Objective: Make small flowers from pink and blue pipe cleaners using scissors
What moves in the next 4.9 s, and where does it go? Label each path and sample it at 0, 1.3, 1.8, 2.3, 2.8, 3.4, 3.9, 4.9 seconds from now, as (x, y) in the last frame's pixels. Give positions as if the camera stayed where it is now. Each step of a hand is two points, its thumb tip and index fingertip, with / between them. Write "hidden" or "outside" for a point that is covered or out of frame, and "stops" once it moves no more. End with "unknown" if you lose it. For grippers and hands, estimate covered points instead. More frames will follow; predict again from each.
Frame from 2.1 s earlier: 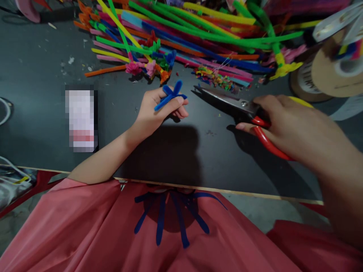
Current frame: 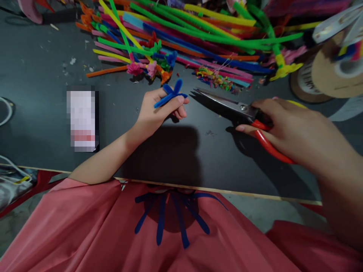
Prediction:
blue pipe cleaner flower: (173, 94) (175, 98) (170, 92) (171, 91) (174, 92) (178, 94) (178, 94) (184, 98)
scissors with red and yellow handles: (248, 111) (249, 125) (241, 112) (240, 103) (244, 104) stops
left hand: (185, 95)/(187, 103) (188, 101)/(186, 113) (180, 93)/(186, 100) (181, 95)/(185, 91) (179, 96)/(184, 82) (187, 98)/(182, 102) (188, 97)/(183, 103) (194, 106)/(185, 108)
right hand: (236, 131)/(251, 115) (238, 140)/(237, 123) (235, 127)/(241, 108) (255, 111)/(253, 92) (192, 88)/(191, 99) (192, 91)/(193, 101) (192, 93)/(193, 99) (196, 91)/(192, 94)

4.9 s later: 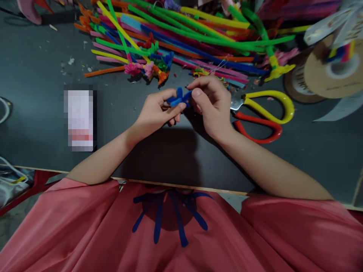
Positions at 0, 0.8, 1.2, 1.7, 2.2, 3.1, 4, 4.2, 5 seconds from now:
blue pipe cleaner flower: (181, 98) (177, 94) (180, 92) (180, 97) (180, 92) (177, 95) (168, 85) stops
left hand: (190, 106)/(182, 108) (180, 94)/(176, 103) (179, 93)/(178, 98) (181, 96)/(185, 92) (178, 92)/(180, 91) (178, 91)/(175, 103) (173, 85)/(169, 85) (173, 87)/(170, 86) (173, 87)/(171, 89)
right hand: (192, 91)/(188, 94) (184, 97)/(188, 104) (191, 90)/(192, 100) (193, 89)/(191, 102) (190, 92)/(188, 99) (186, 97)/(188, 102) (195, 91)/(197, 94) (191, 95)/(198, 96) (199, 82)/(191, 96)

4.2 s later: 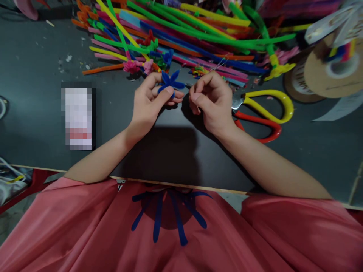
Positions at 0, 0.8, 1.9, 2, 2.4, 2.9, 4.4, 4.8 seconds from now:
blue pipe cleaner flower: (170, 83) (170, 84) (166, 85) (166, 86) (168, 88) (167, 90) stops
scissors with red and yellow handles: (238, 104) (238, 104) (232, 104) (233, 104) (246, 111) (237, 118) (246, 105) (251, 102)
left hand: (173, 85)/(170, 84) (173, 85)/(171, 88) (173, 84)/(176, 87) (174, 85)/(175, 88) (179, 88)/(180, 92) (178, 89)/(179, 95) (178, 91)/(181, 99) (179, 92)/(182, 99)
right hand: (191, 93)/(198, 94) (199, 80)/(191, 95) (239, 122)/(237, 97) (236, 122)/(238, 99) (233, 128)/(239, 106) (225, 137)/(229, 117) (236, 121)/(250, 104) (237, 123)/(255, 102)

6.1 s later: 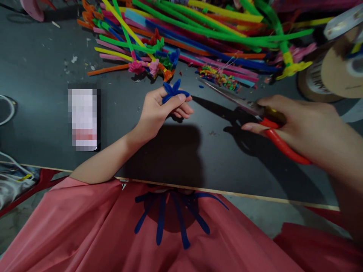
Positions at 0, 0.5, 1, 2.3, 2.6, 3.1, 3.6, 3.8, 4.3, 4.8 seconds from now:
blue pipe cleaner flower: (174, 92) (171, 84) (175, 82) (174, 86) (174, 86) (175, 85) (175, 88) (176, 88) (177, 90) (172, 88)
scissors with red and yellow handles: (257, 110) (248, 109) (244, 113) (241, 114) (242, 114) (247, 113) (246, 118) (247, 118) (246, 118) (251, 108)
left hand: (186, 93)/(187, 100) (168, 82)/(185, 81) (173, 80)/(178, 81) (184, 91)/(172, 75) (181, 88)/(177, 86) (183, 86)/(185, 95) (184, 90)/(185, 96) (184, 91)/(184, 97) (186, 91)/(184, 98) (183, 87)/(182, 95)
right hand: (244, 132)/(250, 111) (236, 131)/(257, 110) (234, 133)/(246, 112) (231, 130)/(246, 113) (234, 131)/(245, 112) (234, 136)/(240, 113) (236, 138)/(239, 119) (235, 138)/(238, 120) (236, 136)/(239, 119) (240, 128)/(252, 106)

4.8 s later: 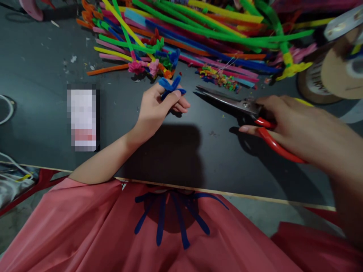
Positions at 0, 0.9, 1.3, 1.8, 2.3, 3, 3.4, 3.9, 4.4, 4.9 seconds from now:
blue pipe cleaner flower: (172, 88) (179, 91) (179, 91) (173, 84) (180, 84) (177, 87) (178, 91) (179, 93) (174, 86) (175, 87)
scissors with red and yellow handles: (251, 108) (256, 120) (256, 121) (252, 107) (254, 106) (255, 112) (253, 119) (255, 121) (262, 106) (243, 112)
left hand: (183, 87)/(183, 95) (189, 93)/(188, 104) (190, 94)/(188, 104) (174, 83)/(184, 86) (177, 89)/(182, 79) (179, 90)/(176, 82) (184, 92)/(177, 86) (185, 96)/(178, 88) (179, 88)/(174, 82) (179, 88)/(172, 85)
right hand: (240, 129)/(252, 106) (244, 139)/(243, 120) (242, 138)/(240, 119) (240, 126)/(253, 104) (241, 127)/(256, 106) (241, 136)/(247, 114) (240, 139)/(242, 118) (242, 139)/(242, 118) (246, 127)/(252, 106) (233, 129)/(244, 111)

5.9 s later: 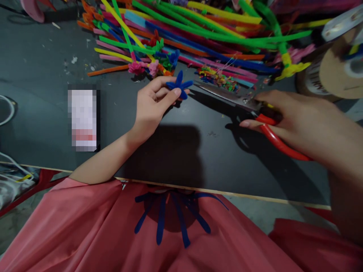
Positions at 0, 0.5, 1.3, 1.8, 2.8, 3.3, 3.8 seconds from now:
blue pipe cleaner flower: (180, 86) (174, 85) (173, 89) (173, 90) (172, 89) (177, 92) (177, 94)
scissors with red and yellow handles: (252, 104) (256, 106) (247, 114) (247, 118) (255, 104) (255, 114) (256, 117)
left hand: (179, 88)/(178, 82) (178, 86)/(180, 85) (181, 91)/(182, 96) (183, 91)/(182, 99) (181, 88)/(183, 94) (187, 92)/(186, 96) (188, 96)/(187, 102)
right hand: (243, 126)/(249, 101) (243, 127)/(244, 104) (236, 134)/(237, 113) (234, 135)/(238, 118) (243, 125)/(255, 102) (245, 134)/(243, 112) (246, 136)/(241, 116)

